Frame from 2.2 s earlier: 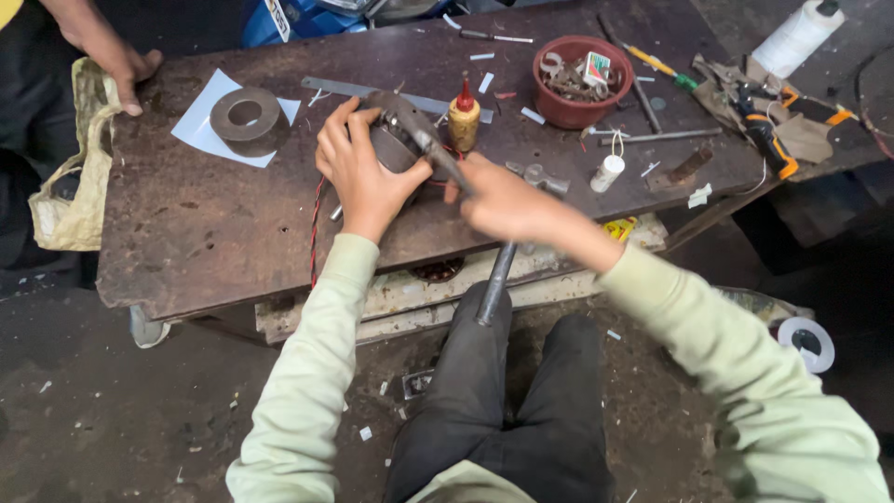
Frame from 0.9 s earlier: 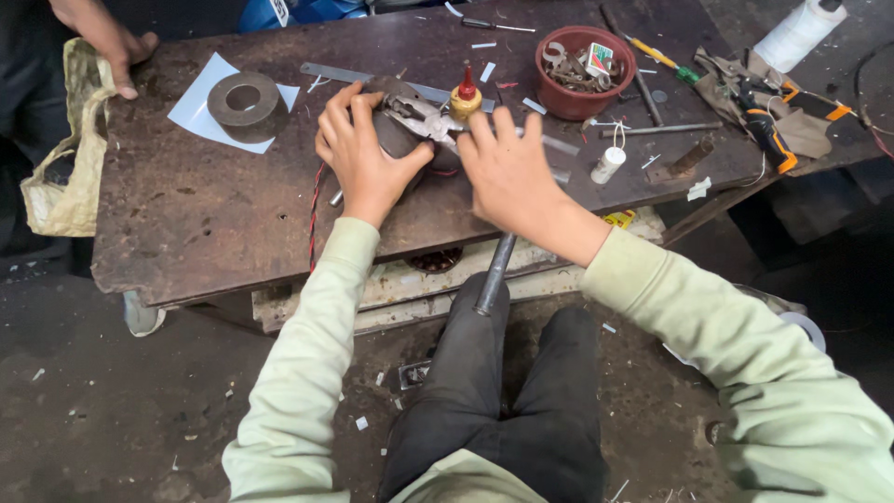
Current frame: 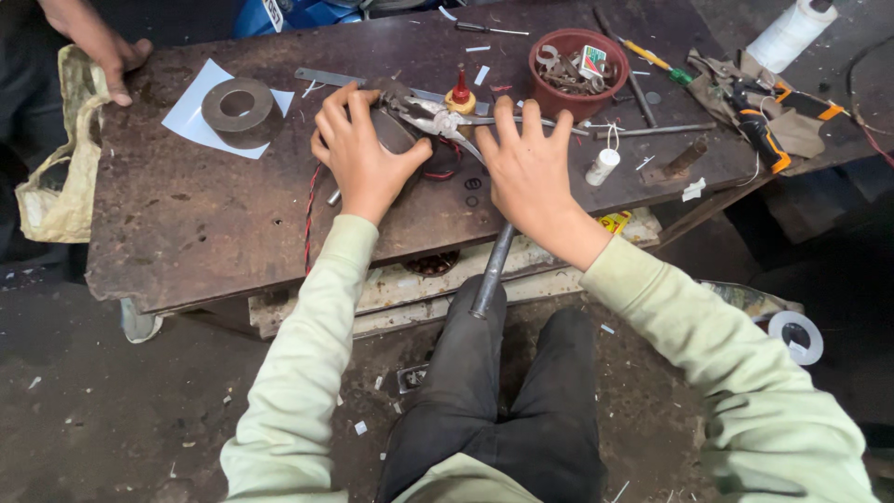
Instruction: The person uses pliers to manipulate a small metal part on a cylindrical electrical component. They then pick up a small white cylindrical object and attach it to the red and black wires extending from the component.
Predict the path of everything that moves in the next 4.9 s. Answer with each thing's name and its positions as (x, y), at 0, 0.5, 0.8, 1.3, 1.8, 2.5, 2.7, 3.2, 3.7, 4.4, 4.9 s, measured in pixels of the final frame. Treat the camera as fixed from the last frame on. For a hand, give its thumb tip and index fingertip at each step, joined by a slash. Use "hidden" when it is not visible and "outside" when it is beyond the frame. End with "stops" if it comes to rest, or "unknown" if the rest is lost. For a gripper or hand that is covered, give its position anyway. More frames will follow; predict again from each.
metal pliers: (461, 129) (454, 133) (451, 126) (449, 120) (448, 123) (440, 139) (448, 132) (442, 137) (442, 129) stops
right hand: (505, 166)/(486, 129) (478, 170)/(473, 141) (485, 157)/(476, 134) (489, 160)/(479, 134) (487, 164)/(476, 135) (462, 177)/(456, 163) (483, 172)/(473, 142) (474, 184)/(468, 175) (481, 169)/(470, 142) (483, 162)/(470, 130) (485, 170)/(471, 139)

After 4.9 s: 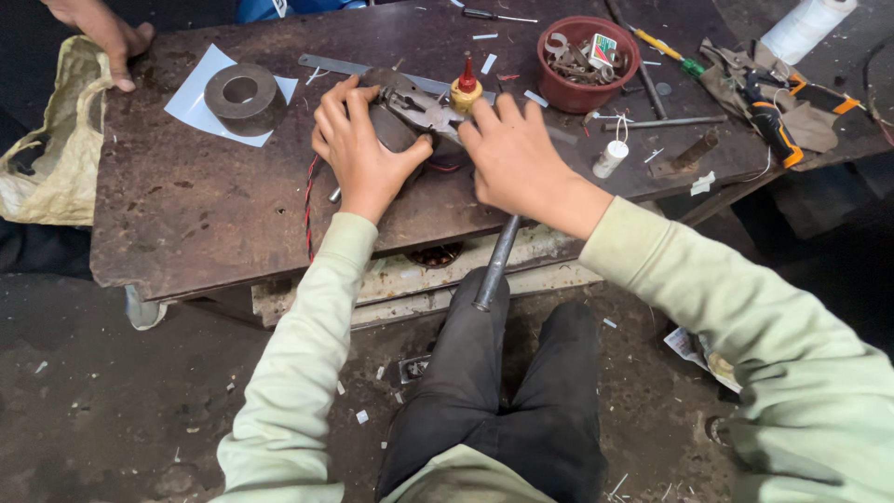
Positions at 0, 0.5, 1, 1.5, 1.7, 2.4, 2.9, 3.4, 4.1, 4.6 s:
metal pliers: (448, 123) (443, 129) (448, 125) (446, 119) (446, 122) (452, 136) (480, 139) (450, 163) (440, 149) (428, 146)
left hand: (425, 139)/(375, 94) (423, 140)/(375, 95) (425, 142)/(376, 98) (424, 144)/(374, 99) (425, 142)/(374, 98) (422, 141)/(372, 95) (422, 154)/(378, 94) (421, 154)/(379, 97) (413, 161)/(371, 105) (414, 163)/(374, 106)
right hand: (488, 165)/(475, 133) (478, 180)/(472, 171) (484, 168)/(476, 144) (489, 158)/(475, 126) (490, 169)/(481, 139) (488, 218)/(463, 198) (506, 236)/(465, 181) (474, 244)/(431, 205) (480, 184)/(461, 190) (466, 201)/(454, 186)

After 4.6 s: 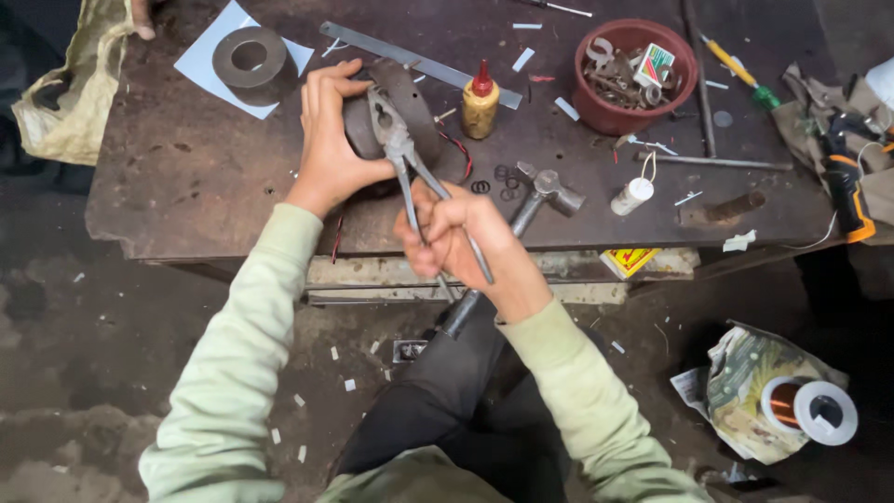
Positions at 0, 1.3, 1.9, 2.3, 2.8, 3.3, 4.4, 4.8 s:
metal pliers: (405, 158) (434, 133) (443, 133) (436, 134) (444, 128) (440, 132) (441, 122) (442, 122)
left hand: (405, 161)/(364, 92) (412, 144)/(354, 92) stops
right hand: (441, 227)/(430, 207) (471, 203)/(465, 135) (484, 200)/(473, 155) (480, 195)/(469, 139) (491, 182)/(477, 131) (481, 196)/(465, 158) (476, 171)/(478, 87) (487, 173)/(490, 121)

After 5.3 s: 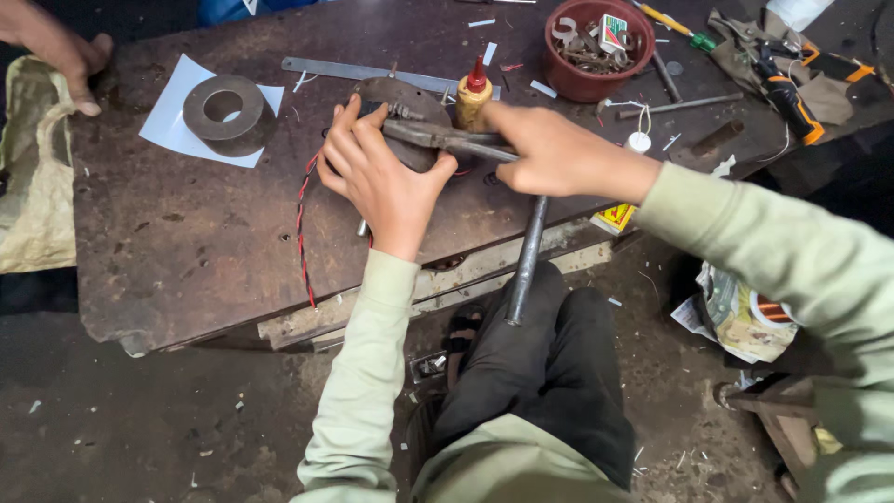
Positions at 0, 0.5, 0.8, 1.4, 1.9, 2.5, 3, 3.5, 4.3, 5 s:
metal pliers: (458, 142) (567, 118) (498, 127) (470, 128) (469, 130) (470, 126) (460, 143) (479, 126) (474, 130) (467, 126)
right hand: (506, 172)/(491, 136) (576, 228)/(546, 169) (548, 185)/(521, 130) (528, 170)/(499, 117) (527, 180)/(498, 137) (528, 170)/(505, 129) (510, 204)/(490, 170) (533, 164)/(501, 120) (526, 177)/(497, 136) (528, 177)/(500, 133)

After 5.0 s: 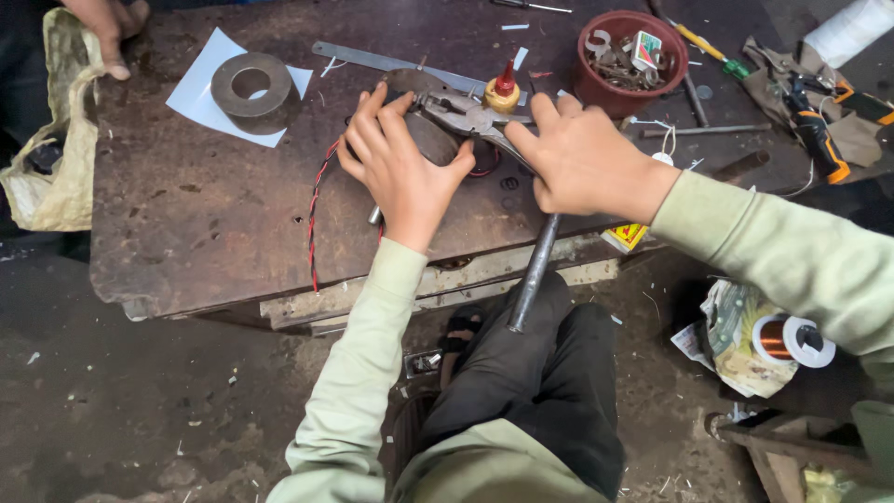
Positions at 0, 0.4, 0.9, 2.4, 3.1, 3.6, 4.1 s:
cylindrical motor with red and black wires: (423, 127) (420, 124) (422, 126) (426, 142) stops
left hand: (469, 144)/(407, 101) (468, 148)/(406, 101) (469, 145)/(406, 103) (474, 143)/(477, 94) (463, 145)/(466, 98) (464, 148)/(466, 97) (459, 150)/(464, 91)
right hand: (547, 182)/(524, 135) (537, 183)/(518, 144) (545, 170)/(514, 120) (586, 168)/(579, 105) (569, 164)/(569, 129) (569, 168)/(559, 108) (568, 168)/(548, 109)

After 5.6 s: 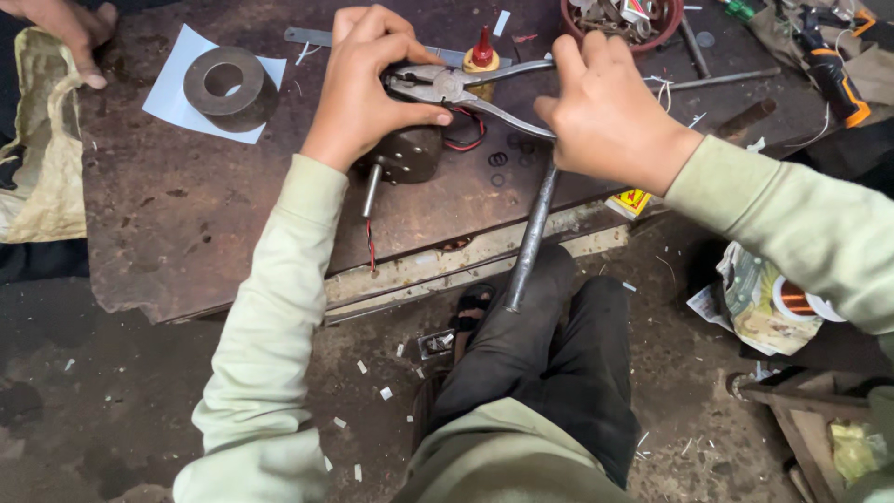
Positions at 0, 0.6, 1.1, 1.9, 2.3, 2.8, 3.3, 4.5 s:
metal pliers: (467, 88) (473, 93) (471, 101) (486, 88) (471, 101) (465, 98) (469, 109) (558, 358)
cylindrical motor with red and black wires: (408, 127) (412, 126) (409, 132) (397, 117) (387, 121) (393, 124) (396, 124) (414, 147)
left hand: (443, 124)/(430, 63) (442, 125)/(430, 71) (442, 127)/(435, 72) (427, 140)/(376, 89) (431, 146)/(372, 90) (428, 148)/(371, 96) (431, 147)/(374, 92) (407, 215)/(392, 205)
right hand: (565, 138)/(558, 112) (558, 106)/(560, 79) (559, 163)/(558, 128) (563, 140)/(541, 81) (549, 150)/(523, 86) (540, 142)/(514, 85) (541, 169)/(507, 125) (569, 424)/(555, 381)

